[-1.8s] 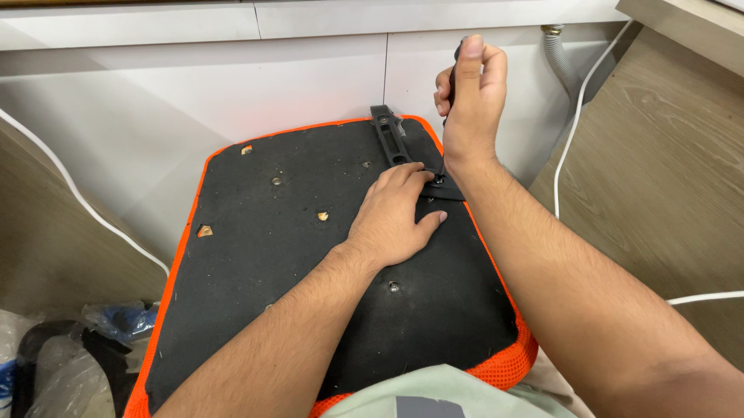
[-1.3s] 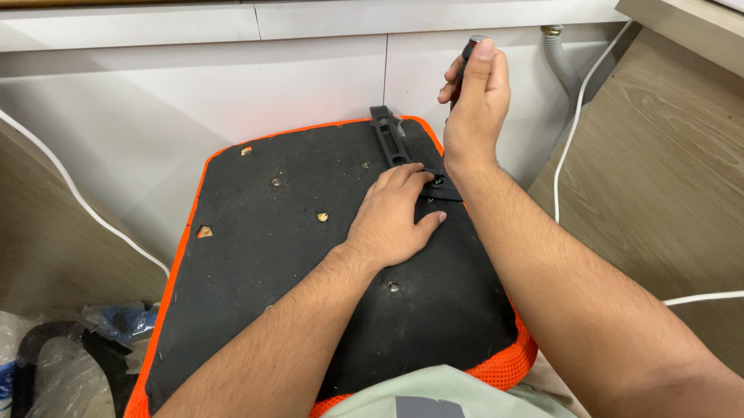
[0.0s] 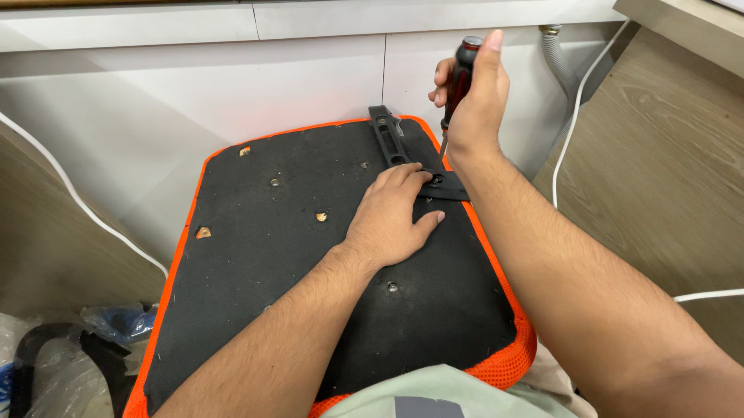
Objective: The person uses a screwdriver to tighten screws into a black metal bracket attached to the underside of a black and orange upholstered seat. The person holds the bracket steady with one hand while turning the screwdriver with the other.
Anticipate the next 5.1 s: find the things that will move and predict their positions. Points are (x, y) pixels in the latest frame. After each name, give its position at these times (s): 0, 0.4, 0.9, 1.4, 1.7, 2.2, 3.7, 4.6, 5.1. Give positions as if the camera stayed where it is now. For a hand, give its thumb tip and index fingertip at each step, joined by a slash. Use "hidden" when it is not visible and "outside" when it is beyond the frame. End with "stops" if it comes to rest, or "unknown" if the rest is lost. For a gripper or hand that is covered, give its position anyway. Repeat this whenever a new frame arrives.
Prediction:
red and black screwdriver: (455, 95) (455, 95) (454, 94) (454, 97) (460, 96) (456, 97) (480, 99) (443, 97) (442, 96)
right hand: (503, 36)/(457, 70) (508, 35)/(453, 71) (500, 34)/(454, 56) (489, 33)/(467, 56) (506, 44)/(474, 63) (473, 47)/(463, 59) (483, 116)/(461, 110) (436, 120)/(436, 120) (435, 119)/(440, 117)

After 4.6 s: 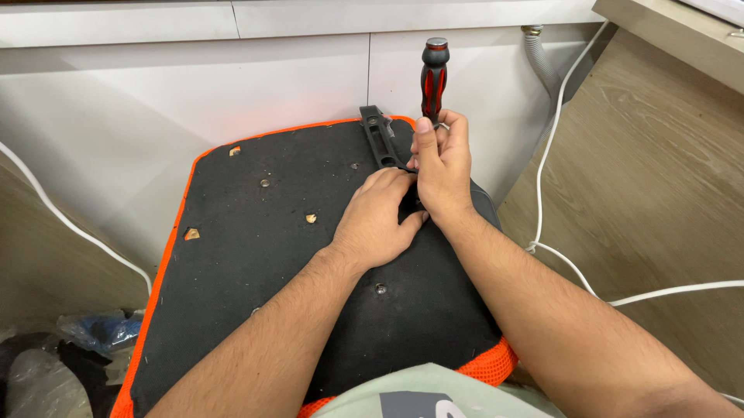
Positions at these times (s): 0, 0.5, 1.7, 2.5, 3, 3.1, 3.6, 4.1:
red and black screwdriver: (431, 98) (430, 96) (464, 99) (459, 97) (444, 98) stops
right hand: (424, 120)/(424, 120) (423, 119)/(429, 118) (460, 116)/(439, 119) (459, 113)/(437, 116) (446, 115)/(425, 121) (446, 116)/(425, 120) (446, 119)/(427, 117) (432, 117)/(431, 120)

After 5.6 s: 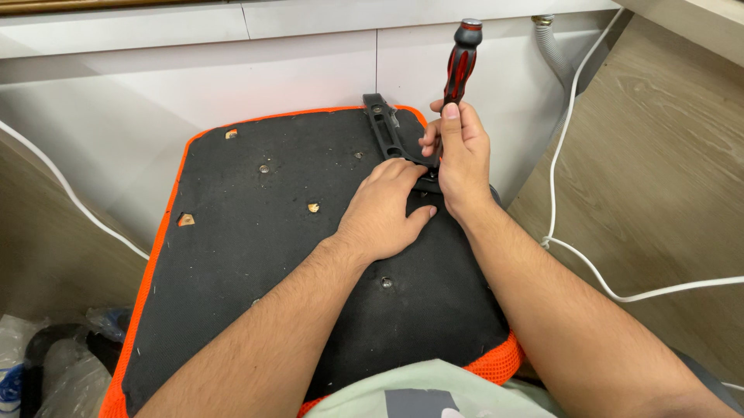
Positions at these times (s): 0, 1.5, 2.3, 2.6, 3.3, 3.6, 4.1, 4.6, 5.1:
red and black screwdriver: (457, 86) (464, 86) (448, 88) (450, 86) (452, 87) (451, 85) (448, 87) stops
right hand: (452, 105)/(430, 110) (489, 68)/(445, 85) (481, 22)/(447, 44) (484, 20)/(448, 42) (500, 11)/(450, 42) (497, 7)/(446, 43) outside/(441, 43) (478, 12)/(435, 43) (472, 10)/(447, 43)

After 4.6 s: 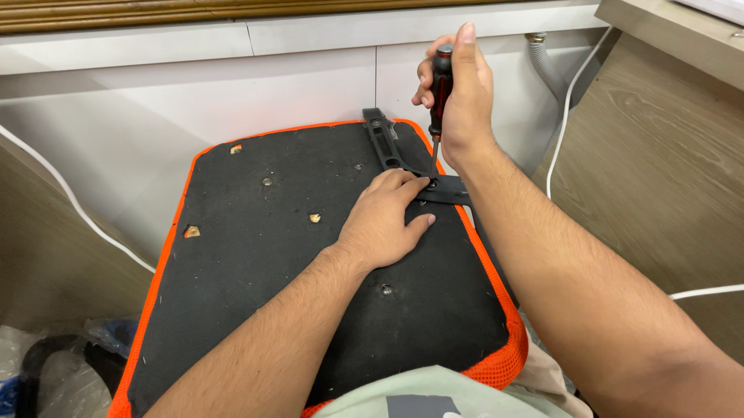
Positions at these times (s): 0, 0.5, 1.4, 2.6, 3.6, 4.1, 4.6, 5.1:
right hand: (473, 33)/(432, 60) (466, 30)/(443, 60) (483, 30)/(439, 60) (464, 35)/(447, 57) (455, 16)/(442, 54) (450, 21)/(435, 59) (455, 16)/(428, 63) (456, 17)/(438, 68)

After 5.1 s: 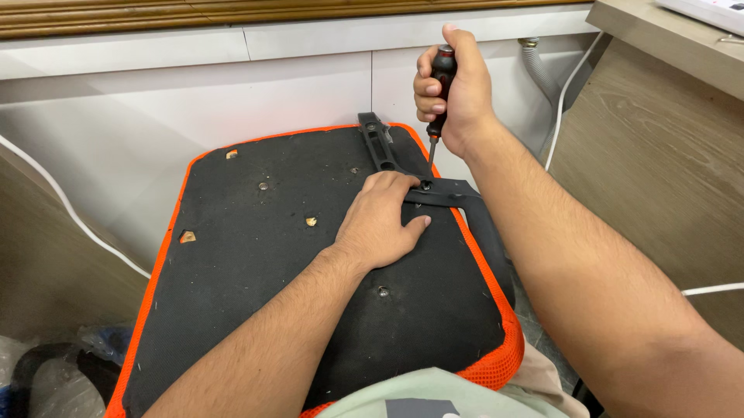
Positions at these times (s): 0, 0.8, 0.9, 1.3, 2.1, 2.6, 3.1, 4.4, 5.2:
red and black screwdriver: (438, 104) (432, 106) (432, 106) (431, 110) (426, 108) (425, 109) (411, 118) (406, 139) (406, 142)
left hand: (425, 222)/(415, 180) (424, 221)/(414, 180) (425, 221)/(414, 180) (423, 221)/(413, 180) (423, 220)/(413, 179) (423, 219)/(413, 179) (416, 190)/(399, 143) (392, 174)/(387, 179) (393, 175)/(384, 180)
right hand: (449, 25)/(432, 74) (431, 28)/(418, 72) (435, 29)/(422, 67) (448, 19)/(421, 80) (444, 19)/(431, 62) (451, 32)/(437, 56) (402, 34)/(388, 89) (421, 186)/(435, 183) (426, 180)/(433, 175)

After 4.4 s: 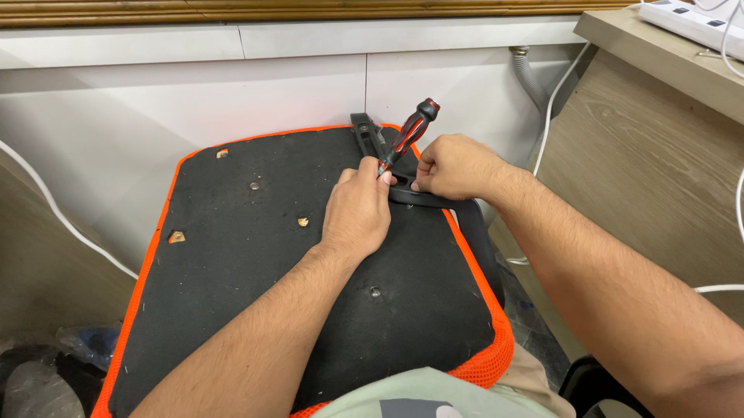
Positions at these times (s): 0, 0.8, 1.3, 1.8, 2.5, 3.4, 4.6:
red and black screwdriver: (402, 143) (402, 146) (404, 146) (405, 149) (403, 147) (383, 137) (442, 123)
left hand: (388, 177)/(382, 182) (389, 178)/(380, 183) (390, 177)/(381, 181) (390, 178)/(381, 180) (390, 177)/(382, 180) (374, 169)/(371, 175) (396, 202)/(388, 199)
right hand: (416, 190)/(429, 187) (421, 184)/(428, 179) (421, 187)/(433, 178) (419, 185)/(437, 183) (417, 182)/(428, 184) (405, 169)/(411, 173) (455, 78)/(436, 89)

